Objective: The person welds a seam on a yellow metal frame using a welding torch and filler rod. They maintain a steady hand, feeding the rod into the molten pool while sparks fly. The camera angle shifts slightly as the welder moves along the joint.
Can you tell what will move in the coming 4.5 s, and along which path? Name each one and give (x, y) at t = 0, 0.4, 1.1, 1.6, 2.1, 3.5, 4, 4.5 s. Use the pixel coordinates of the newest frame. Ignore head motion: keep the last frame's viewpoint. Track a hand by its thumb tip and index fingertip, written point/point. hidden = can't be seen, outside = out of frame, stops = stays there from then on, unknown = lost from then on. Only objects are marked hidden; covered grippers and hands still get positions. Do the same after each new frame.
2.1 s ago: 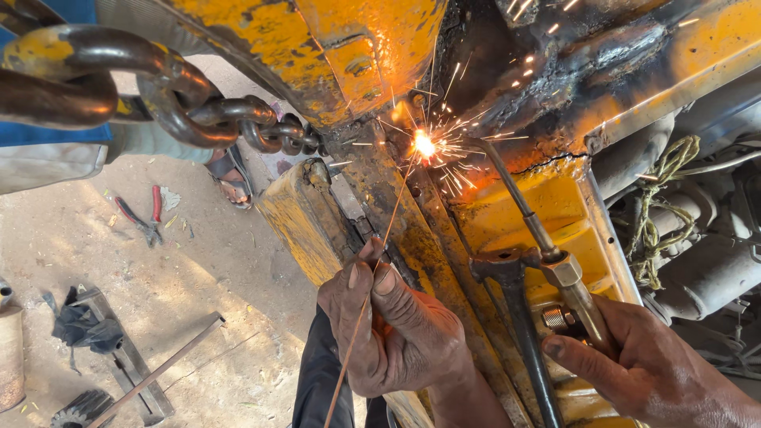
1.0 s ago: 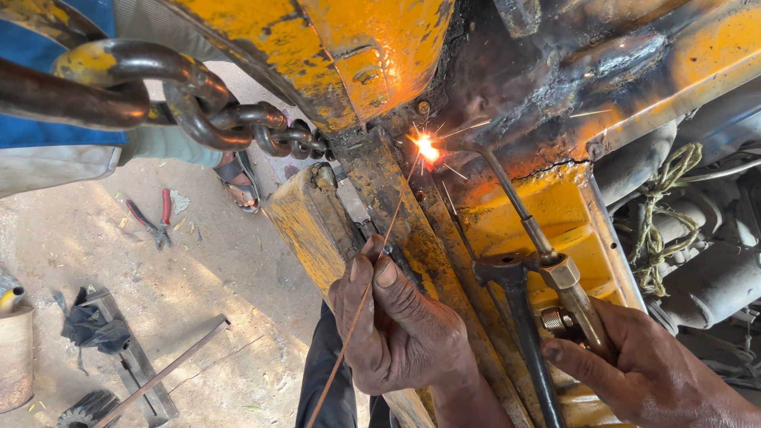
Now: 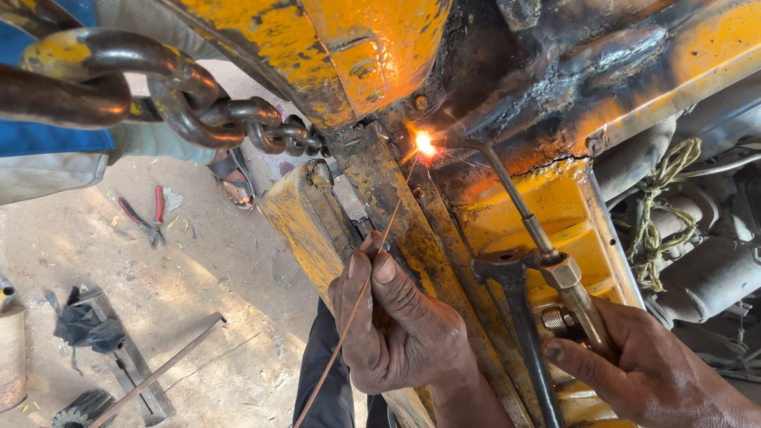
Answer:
brass gas welding torch: (560, 273) (559, 274) (559, 276) (558, 276) (554, 275) (598, 277) (668, 367) (544, 418)
thin copper filler rod: (363, 292) (361, 293) (362, 292) (365, 293) (364, 292) (322, 299) (276, 387) (266, 421)
left hand: (380, 258)/(359, 251) (377, 258)/(360, 252) (380, 260)/(359, 253) (386, 256)/(366, 247) (385, 255)/(362, 251) (318, 307)/(313, 304) (312, 319)/(290, 335) (317, 358)/(263, 379)
right hand: (550, 347)/(563, 340) (553, 347)/(559, 340) (548, 346)/(562, 342) (551, 349)/(570, 347) (550, 354)/(557, 334) (602, 333)/(579, 317) (631, 419)/(615, 379) outside/(499, 426)

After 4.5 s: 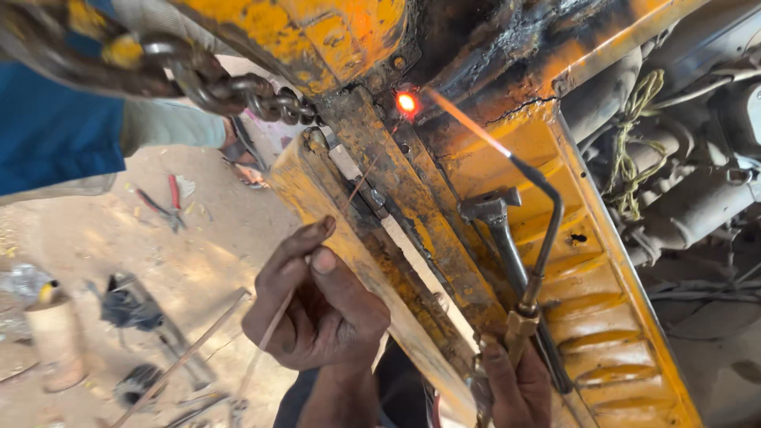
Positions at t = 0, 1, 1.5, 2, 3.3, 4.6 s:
brass gas welding torch: (522, 321) outside outside outside outside outside
steel hammer: (518, 276) (518, 276) (518, 276) (518, 276) (445, 136) (514, 272)
left hand: (324, 253)/(285, 265) outside outside outside outside outside/(469, 405)
right hand: (494, 350)/(486, 333) outside outside outside (452, 201)/(463, 153) (437, 427)/(467, 409)

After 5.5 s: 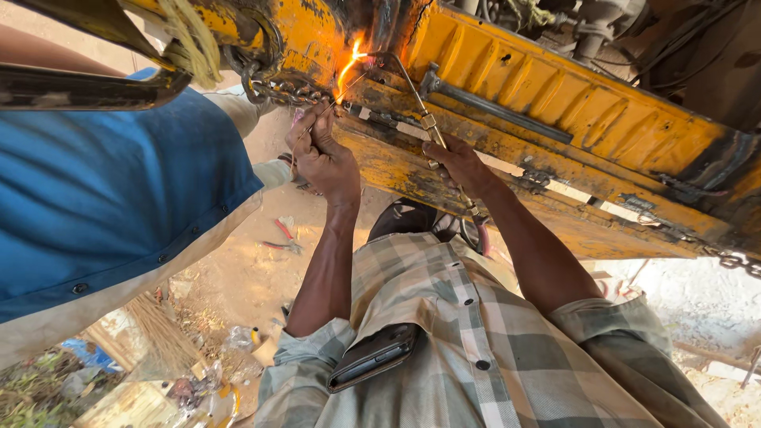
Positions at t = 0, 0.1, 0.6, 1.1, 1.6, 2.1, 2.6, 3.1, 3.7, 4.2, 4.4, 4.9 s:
left hand: (324, 120)/(316, 115) (325, 117)/(317, 111) (326, 108)/(321, 101) (322, 111)/(318, 106) (322, 112)/(317, 106) (323, 112)/(318, 107) (324, 107)/(321, 102) (326, 107)/(321, 100) (327, 105)/(323, 100) stops

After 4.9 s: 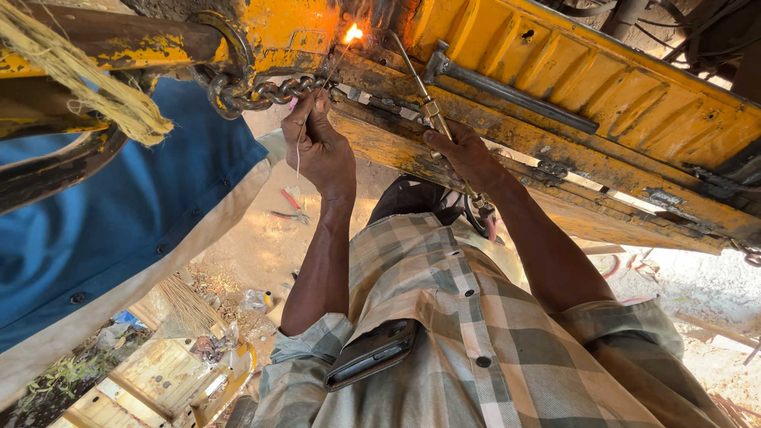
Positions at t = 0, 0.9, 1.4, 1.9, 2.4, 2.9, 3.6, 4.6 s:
thin copper filler rod: (313, 105) (316, 102) (317, 100) (322, 98) (323, 96) stops
left hand: (321, 105)/(314, 100) (322, 102)/(317, 94) (324, 101)/(318, 97) (326, 102)/(320, 96) (327, 100)/(322, 96) (329, 97)/(324, 92) stops

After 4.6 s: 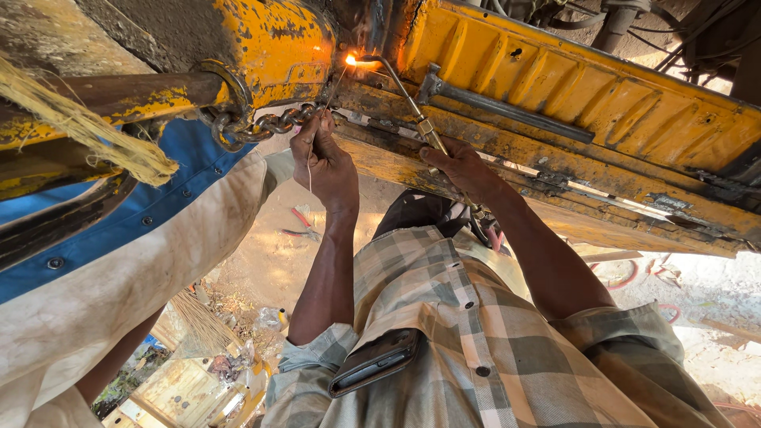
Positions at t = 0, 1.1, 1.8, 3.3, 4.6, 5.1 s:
brass gas welding torch: (426, 127) (425, 126) (425, 126) (549, 143) (491, 284) (485, 278)
thin copper filler rod: (320, 121) (321, 123) (322, 127) (341, 199) hidden hidden
steel hammer: (505, 109) (505, 109) (505, 109) (505, 109) (467, 140) (452, 91)
left hand: (324, 124)/(319, 119) (324, 125)/(321, 120) (328, 123)/(325, 118) (357, 181)/(352, 178) (473, 269)/(490, 270) (468, 265)/(483, 263)
right hand: (423, 150)/(422, 155) (423, 151)/(422, 156) (423, 149)/(421, 154) (532, 168)/(529, 168) (480, 147)/(487, 116) (482, 101)/(471, 69)

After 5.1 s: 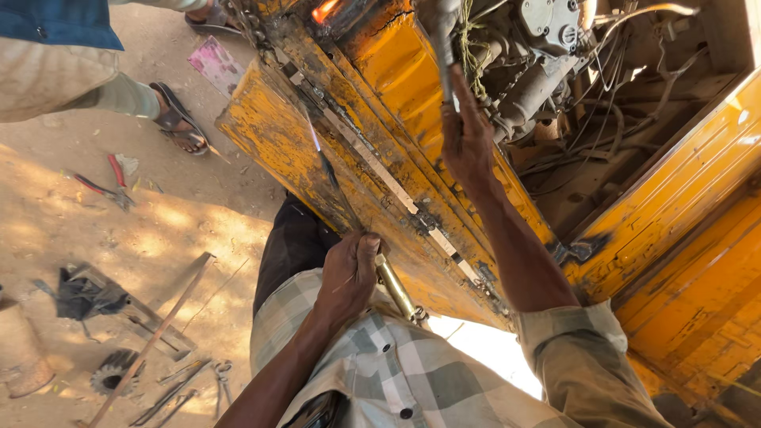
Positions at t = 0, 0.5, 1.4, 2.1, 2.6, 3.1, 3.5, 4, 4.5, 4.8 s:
brass gas welding torch: (378, 259) (381, 256) (386, 251) (397, 243) (401, 239) (405, 233) (429, 182) (483, 137) (452, 95) (445, 93)
thin copper filler rod: hidden hidden hidden hidden hidden hidden hidden (311, 93) (299, 33) (315, 23)
steel hammer: (445, 57) (463, 40) (462, 44) (473, 9) (427, 51) (422, 138) (427, 152) stops
left hand: (373, 236)/(377, 248) (376, 229)/(381, 245) (385, 227)/(387, 244) (396, 218)/(395, 232) (396, 220)/(401, 230) (398, 207)/(400, 219) (437, 142)/(442, 145) (330, 111)/(338, 108) (278, 40)/(272, 34) (300, 35)/(298, 32)
right hand: (445, 95)/(457, 57) (447, 69)/(456, 32) (450, 65)/(451, 20) (469, 56)/(491, 8) (445, 78)/(449, 26) (441, 156)/(440, 130) (424, 223)/(427, 194) (457, 161)/(469, 171) (432, 136)/(448, 163) (426, 133)/(440, 159)

